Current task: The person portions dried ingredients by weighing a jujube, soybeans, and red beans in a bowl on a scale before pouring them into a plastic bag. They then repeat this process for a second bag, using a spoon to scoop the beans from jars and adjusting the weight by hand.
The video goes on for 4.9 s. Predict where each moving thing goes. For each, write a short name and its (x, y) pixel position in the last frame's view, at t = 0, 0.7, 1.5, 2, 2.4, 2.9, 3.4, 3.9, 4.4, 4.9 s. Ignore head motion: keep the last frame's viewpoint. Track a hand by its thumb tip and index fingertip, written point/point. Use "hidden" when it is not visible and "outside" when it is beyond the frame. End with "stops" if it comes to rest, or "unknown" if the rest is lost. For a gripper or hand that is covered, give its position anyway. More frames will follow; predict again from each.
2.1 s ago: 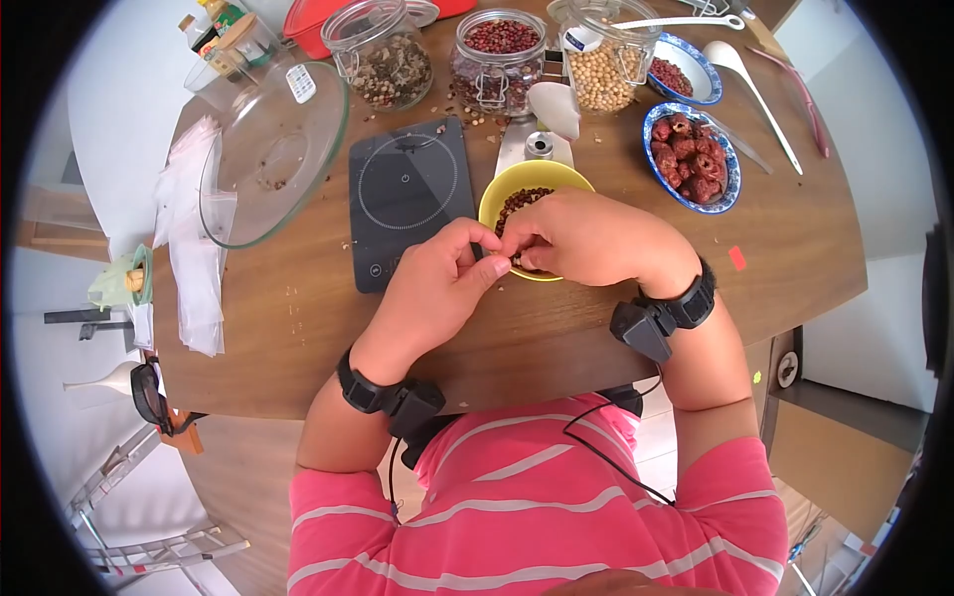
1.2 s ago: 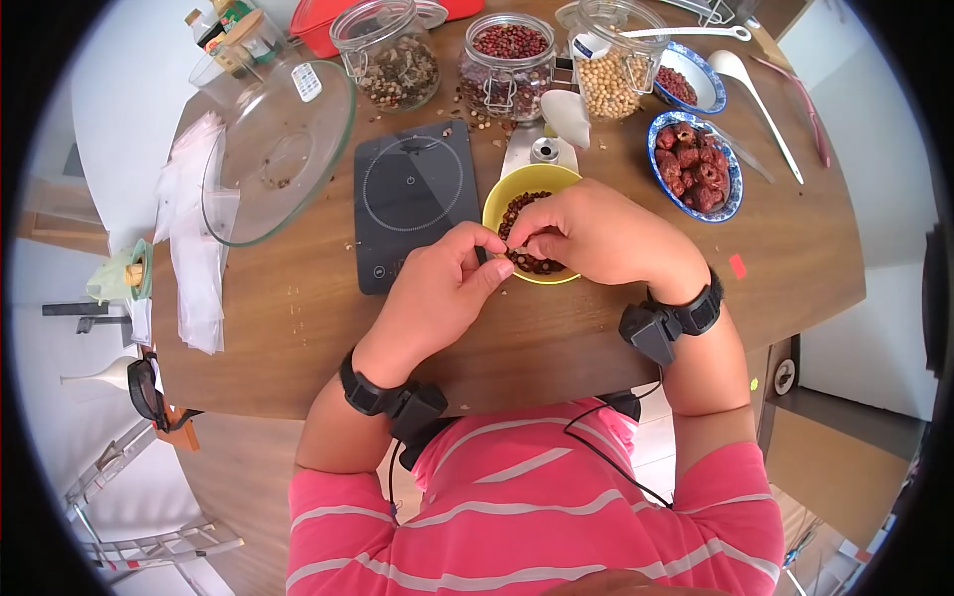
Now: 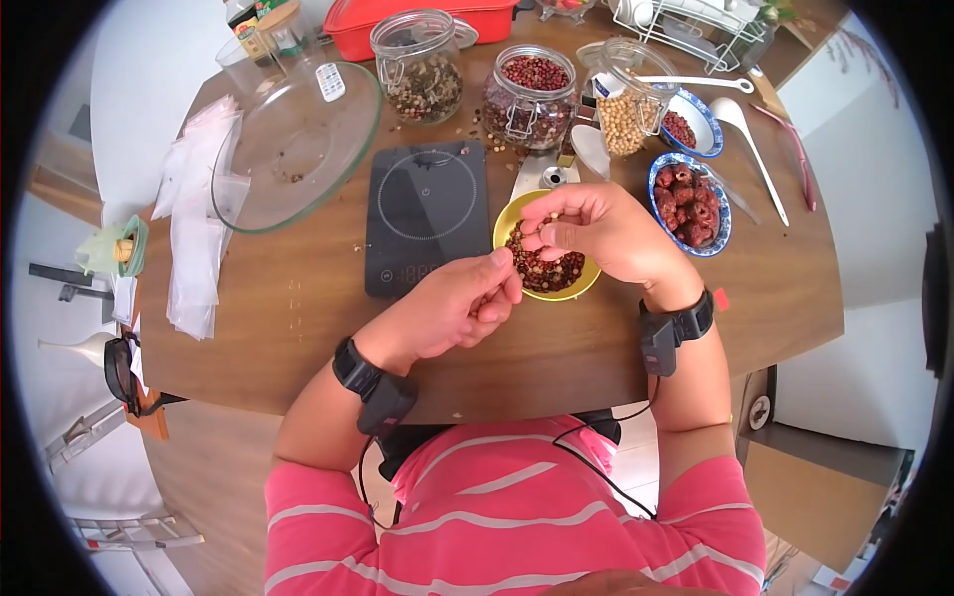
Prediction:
yellow bowl of mixed beans: (547, 246) (547, 246) (547, 246) (547, 246) (547, 246) (547, 246) (547, 246) (547, 246) (547, 246) (575, 250)
right hand: (544, 233)/(521, 219) (547, 216)/(531, 212) (549, 258)/(534, 246) (534, 272)/(528, 266) (551, 263)/(548, 258) (551, 254)/(548, 246) (559, 255)/(544, 248) (560, 267)/(548, 261) (553, 278)/(538, 274) (607, 226)/(616, 216)

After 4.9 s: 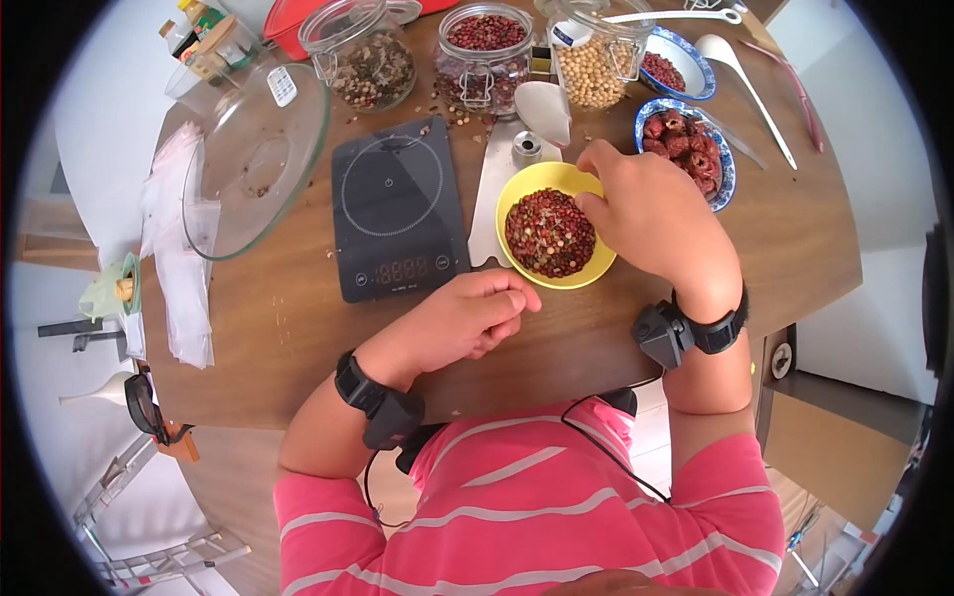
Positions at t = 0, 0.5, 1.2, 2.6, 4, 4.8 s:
yellow bowl of mixed beans: (556, 225) (566, 214) (504, 199) stops
left hand: (520, 299)/(534, 307) (523, 309)/(539, 311) (530, 318)/(541, 322) (513, 272)/(531, 318) (475, 230)/(523, 282) (479, 237)/(533, 249)
right hand: (590, 193)/(600, 180) (603, 166)/(626, 174) (527, 225)/(509, 211) (529, 207)/(517, 192) (493, 294)/(477, 282) (499, 323)/(500, 314)

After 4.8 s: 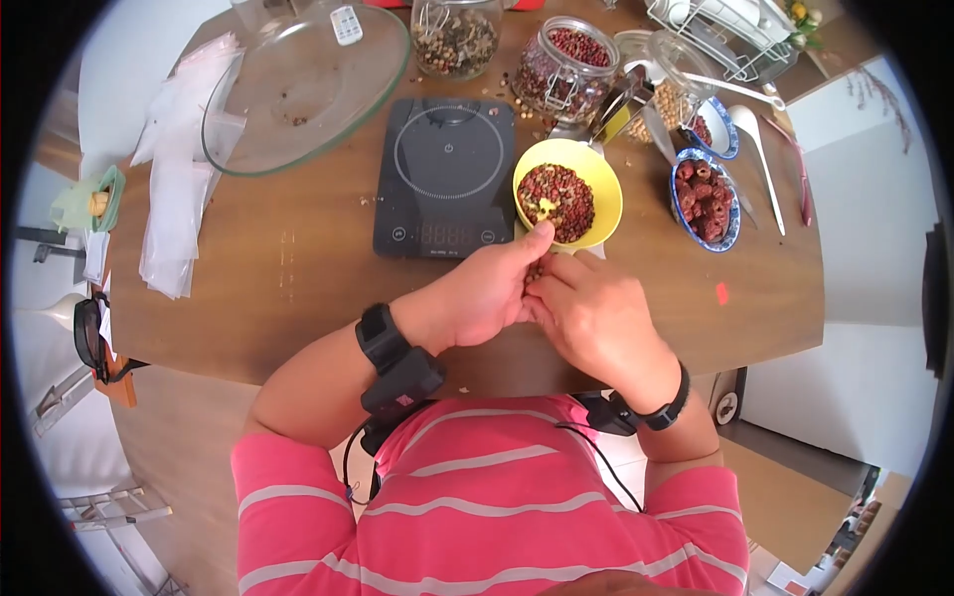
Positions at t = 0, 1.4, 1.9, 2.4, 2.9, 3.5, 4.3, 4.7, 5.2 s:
handful of soybeans: (534, 273) (546, 311) (550, 300) stops
left hand: (544, 219)/(578, 244) (583, 273)/(567, 332) (570, 251)/(575, 306) (575, 260)/(574, 314) (577, 262)/(575, 320) (578, 264)/(576, 320) (572, 255)/(574, 316) (566, 241)/(574, 308) unknown
right hand: (541, 303)/(547, 294) (563, 185)/(567, 176) (582, 204)/(577, 195) (570, 202)/(573, 202) (569, 200)/(561, 196) (564, 199)/(561, 197) (576, 189)/(569, 181) (582, 224)/(575, 219) (565, 219)/(555, 216)

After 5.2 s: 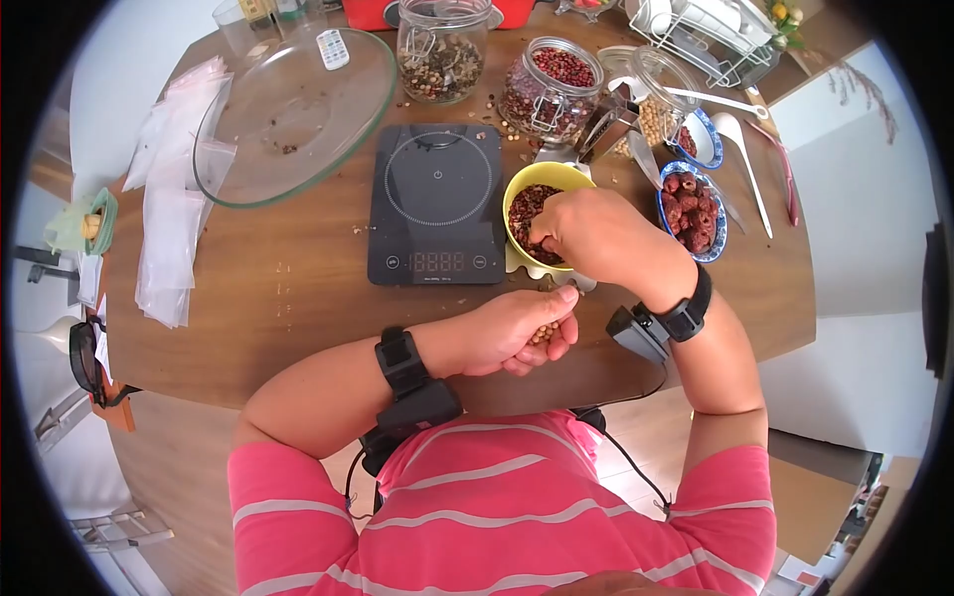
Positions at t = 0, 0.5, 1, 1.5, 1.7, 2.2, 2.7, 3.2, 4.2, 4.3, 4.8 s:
right hand: (555, 241)/(545, 238) (551, 230)/(557, 228) (592, 254)/(588, 245) (569, 241)/(561, 236) (555, 244)/(546, 239) (555, 224)/(548, 220) (548, 246)/(539, 245) (571, 222)/(569, 216) (534, 229)/(528, 221) (533, 228)/(531, 222) (586, 265)/(580, 252)

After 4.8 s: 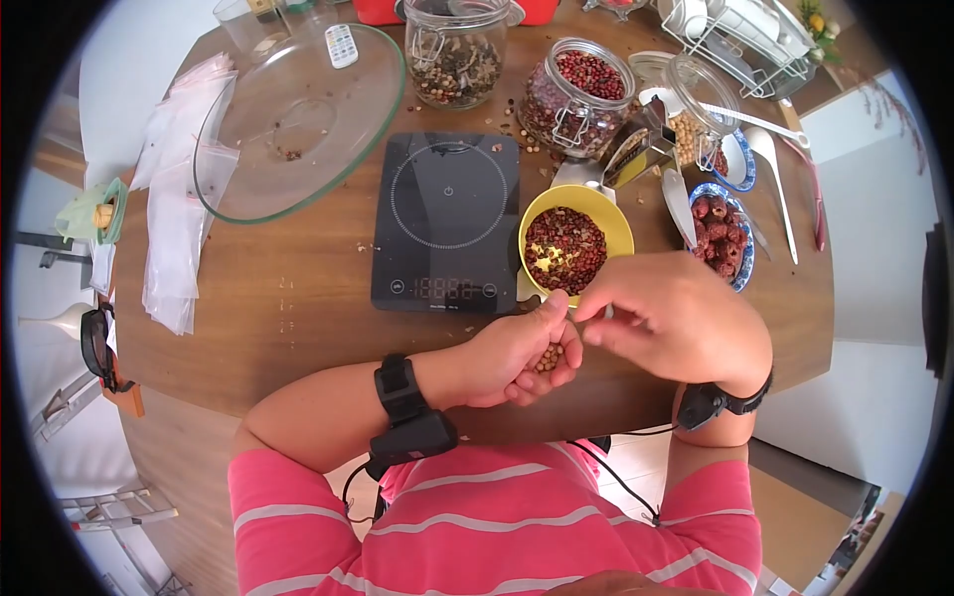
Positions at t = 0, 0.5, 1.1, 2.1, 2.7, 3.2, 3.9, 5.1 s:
yellow bowl of mixed beans: (575, 246) (575, 246) (575, 246) (575, 249) (579, 252) (576, 250) (572, 249) (556, 266)
left hand: (558, 287)/(573, 366) (563, 295)/(573, 373) (568, 300)/(572, 377) (572, 298)/(508, 360) (737, 82)/(721, 79) (741, 91)/(716, 100) (721, 97)/(729, 99) (502, 301)/(496, 207)
right hand: (600, 315)/(596, 301) (575, 245)/(559, 219) (598, 238)/(576, 218) (648, 222)/(644, 217) (631, 238)/(629, 231) (626, 241)/(624, 230) (629, 243)/(628, 225) (621, 243)/(612, 221)

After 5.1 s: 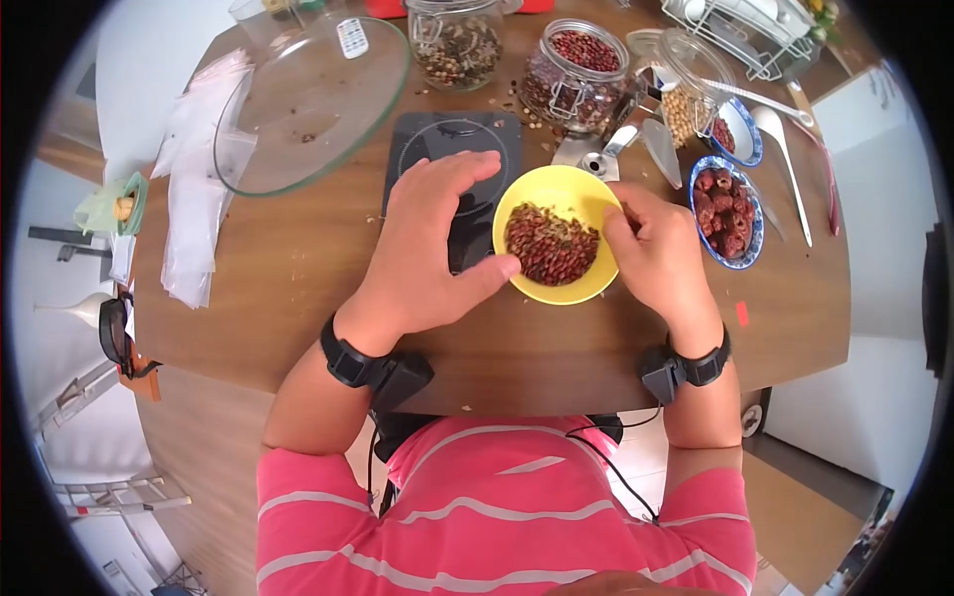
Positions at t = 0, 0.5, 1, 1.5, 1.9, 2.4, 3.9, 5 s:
yellow bowl of mixed beans: (558, 234) (543, 223) (527, 214) (547, 237) (557, 246) (562, 245) (573, 225) (573, 225)
left hand: (499, 260)/(488, 166) (526, 305)/(518, 161) (510, 286)/(493, 144) (527, 307)/(529, 171) (533, 309)/(546, 182) (542, 310)/(552, 183) (559, 286)/(559, 349) (542, 262)/(557, 326)
right hand: (619, 206)/(609, 186) (596, 214)/(596, 197) (619, 191)/(612, 188) (621, 209)/(622, 196) (563, 277)/(551, 254) (571, 272)/(561, 260) (609, 220)/(599, 214) (609, 228)/(605, 223)

